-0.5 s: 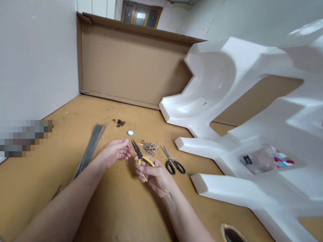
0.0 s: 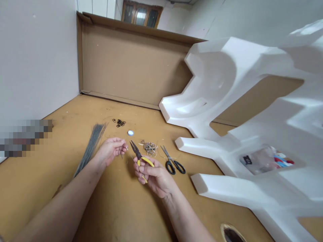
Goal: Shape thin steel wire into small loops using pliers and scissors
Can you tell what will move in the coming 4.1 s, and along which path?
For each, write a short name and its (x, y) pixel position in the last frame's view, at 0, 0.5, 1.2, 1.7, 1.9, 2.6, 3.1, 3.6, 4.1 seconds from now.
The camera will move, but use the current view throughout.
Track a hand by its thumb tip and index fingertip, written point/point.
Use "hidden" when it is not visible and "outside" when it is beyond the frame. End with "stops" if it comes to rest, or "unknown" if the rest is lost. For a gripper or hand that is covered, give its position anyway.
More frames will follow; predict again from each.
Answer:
long thin steel wire: (134, 159) (136, 160) (133, 157) (135, 161) (134, 159) (139, 156) (146, 156) (154, 151) (157, 148)
left hand: (126, 141)/(124, 143) (126, 142)/(125, 143) (122, 140)/(122, 141) (125, 142)/(124, 143) (126, 143)/(125, 144) (127, 143)/(126, 145) (118, 136)/(119, 136) (118, 135)/(119, 135) (122, 136)/(122, 137)
right hand: (139, 169)/(136, 160) (139, 164)/(139, 154) (137, 163)/(138, 161) (135, 163)/(135, 160) (133, 160)/(133, 161) (140, 158)/(137, 156) (142, 153)/(141, 152) (151, 149)/(150, 149) (160, 148)/(157, 150)

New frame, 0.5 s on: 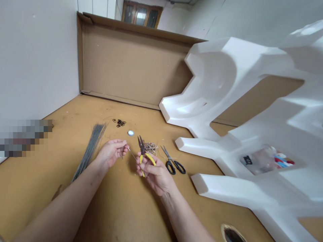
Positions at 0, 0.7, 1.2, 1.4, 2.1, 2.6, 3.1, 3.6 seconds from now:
yellow-handled needle-nose pliers: (144, 153) (140, 161) (138, 164) stops
long thin steel wire: (136, 160) (133, 157) (135, 161) (134, 159) (139, 157) (146, 156) (154, 152) (157, 148)
left hand: (126, 142)/(125, 143) (122, 140)/(122, 141) (125, 142)/(124, 143) (126, 144)/(125, 144) (127, 144)/(127, 145) (119, 136)/(119, 136) (118, 135)/(119, 135) (123, 136)/(122, 137)
right hand: (139, 164)/(139, 154) (137, 163)/(138, 161) (135, 163)/(135, 160) (134, 160)/(134, 161) (140, 158)/(137, 156) (142, 153)/(141, 152) (152, 149)/(150, 149) (160, 148)/(157, 150)

